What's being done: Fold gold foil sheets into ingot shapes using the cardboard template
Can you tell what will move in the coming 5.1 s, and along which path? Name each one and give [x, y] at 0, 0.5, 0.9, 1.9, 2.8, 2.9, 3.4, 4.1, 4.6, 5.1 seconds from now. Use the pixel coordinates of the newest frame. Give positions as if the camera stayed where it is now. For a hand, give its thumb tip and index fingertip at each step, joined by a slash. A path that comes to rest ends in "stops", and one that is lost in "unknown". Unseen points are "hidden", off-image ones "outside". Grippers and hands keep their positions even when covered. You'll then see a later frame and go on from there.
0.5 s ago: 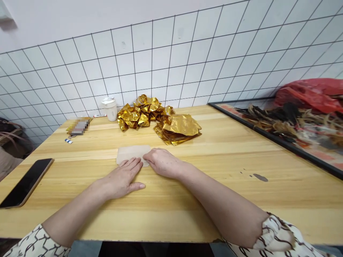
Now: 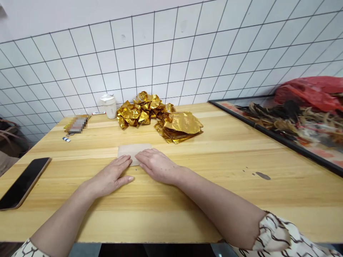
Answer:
gold foil sheet with beige paper backing: [135, 154] [135, 154] [135, 153] [136, 154] [135, 158] [136, 157] [138, 158] [137, 160] [132, 165] [134, 167]
left hand: [133, 178]/[133, 161] [129, 172]/[130, 160] [124, 163]/[119, 168] [124, 157]/[124, 142] [124, 158]/[126, 157] [130, 160]/[129, 160] [136, 166]/[136, 165] [123, 158]/[122, 161] [121, 158]/[123, 160] [122, 157]/[129, 154]
right hand: [139, 163]/[137, 162] [152, 156]/[151, 163] [146, 155]/[146, 158] [149, 153]/[141, 140] [145, 159]/[141, 157] [143, 161]/[140, 158] [143, 160]/[141, 159] [149, 156]/[149, 156] [143, 168]/[144, 173] [141, 168]/[131, 164]

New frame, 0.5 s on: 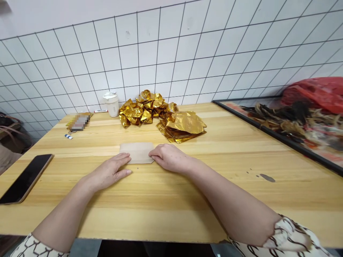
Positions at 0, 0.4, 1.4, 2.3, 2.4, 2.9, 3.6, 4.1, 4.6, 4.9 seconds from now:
gold foil sheet with beige paper backing: [137, 153] [137, 152] [138, 153] [136, 156] [137, 156] [140, 156] [139, 159] [134, 163] [135, 166] [138, 157]
left hand: [131, 170]/[131, 159] [126, 161]/[120, 167] [126, 156]/[126, 141] [126, 156]/[128, 156] [132, 159]/[131, 158] [138, 164]/[138, 164] [124, 156]/[123, 160] [123, 157]/[125, 158] [124, 156]/[131, 153] [132, 159]/[132, 153]
right hand: [153, 155]/[153, 162] [147, 154]/[148, 157] [151, 152]/[143, 139] [147, 159]/[143, 156] [145, 160]/[142, 157] [144, 160]/[143, 158] [151, 155]/[150, 155] [145, 167]/[145, 172] [142, 167]/[132, 163] [142, 161]/[142, 158]

